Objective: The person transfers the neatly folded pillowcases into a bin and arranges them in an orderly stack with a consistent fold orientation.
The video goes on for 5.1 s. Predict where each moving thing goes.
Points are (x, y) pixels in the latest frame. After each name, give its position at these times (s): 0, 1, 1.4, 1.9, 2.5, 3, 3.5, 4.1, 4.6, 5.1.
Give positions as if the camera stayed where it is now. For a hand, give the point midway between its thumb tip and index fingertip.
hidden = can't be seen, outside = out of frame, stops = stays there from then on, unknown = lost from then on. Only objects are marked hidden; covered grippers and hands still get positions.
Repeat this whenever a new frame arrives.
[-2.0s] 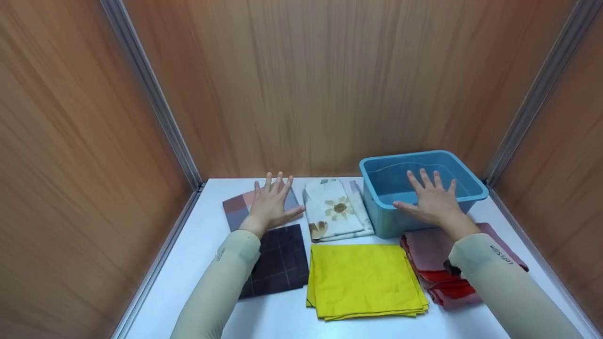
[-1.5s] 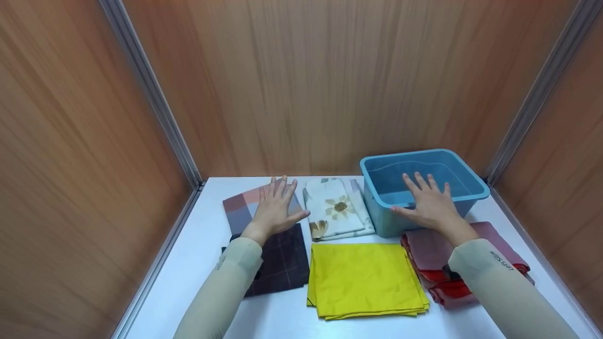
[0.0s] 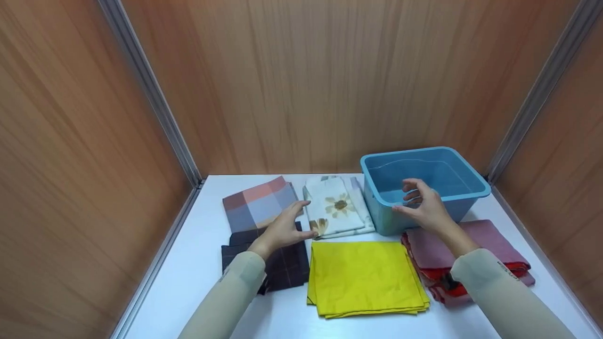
left hand: (311, 218) (316, 234) (317, 238) (320, 243) (321, 248) (321, 249) (322, 250) (326, 254) stops
right hand: (393, 196) (389, 220) (387, 229) (382, 240) (376, 246) (375, 246) (372, 247) stops

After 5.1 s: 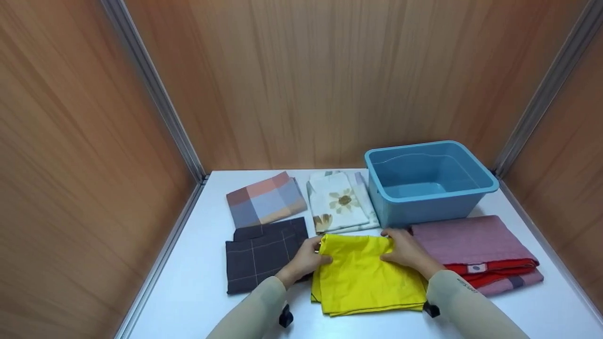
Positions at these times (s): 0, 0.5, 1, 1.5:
yellow folded pillowcase: (367, 274) (365, 270) (352, 263) (345, 259)
left hand: (332, 250) (333, 239) (327, 229) (330, 221)

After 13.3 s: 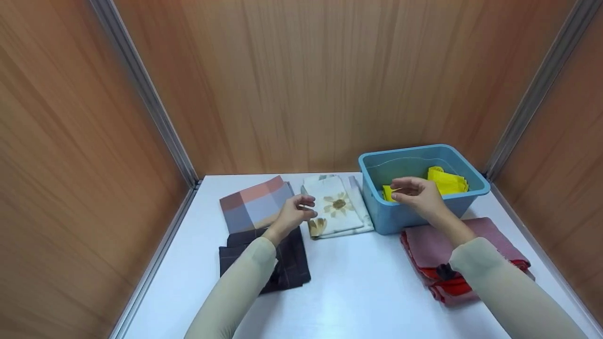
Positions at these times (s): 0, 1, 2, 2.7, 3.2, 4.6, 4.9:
left hand: (313, 208) (309, 224) stops
right hand: (387, 188) (363, 217) (358, 229) (351, 229) (347, 228) (340, 246) (339, 250)

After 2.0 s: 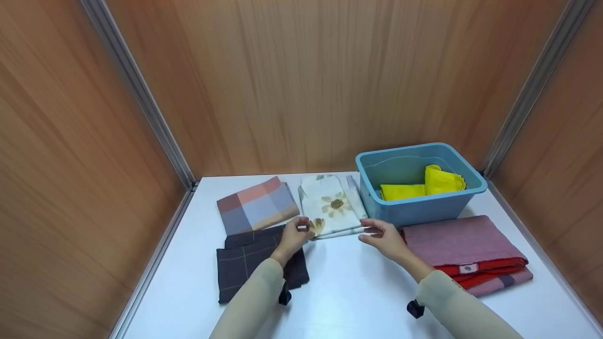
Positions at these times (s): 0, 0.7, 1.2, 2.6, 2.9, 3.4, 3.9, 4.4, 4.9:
white floral pillowcase: (334, 205) (334, 205) (334, 205) (335, 210) (334, 212) (334, 215) (331, 222) (328, 229) (325, 232)
left hand: (308, 227) (306, 226) (306, 227) (309, 224) (308, 226) (308, 225) (304, 226) (299, 220) (302, 214)
right hand: (356, 229) (350, 229) (345, 227) (338, 246) (337, 250) (339, 252) (340, 245) (341, 240) (339, 234)

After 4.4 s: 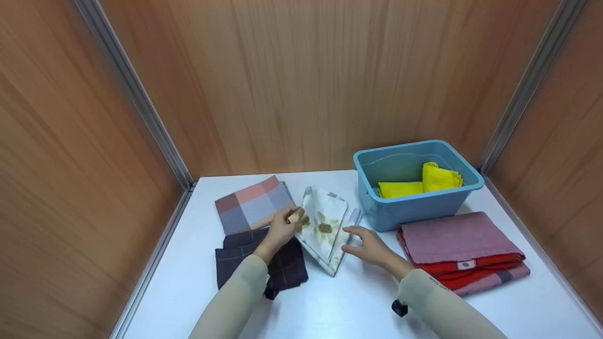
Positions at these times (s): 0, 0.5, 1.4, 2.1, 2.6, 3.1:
white floral pillowcase: (326, 228) (323, 231) (313, 243) (313, 244) (313, 246) (320, 246)
right hand: (339, 238) (337, 232) (335, 219) (344, 233) (349, 245) (355, 232)

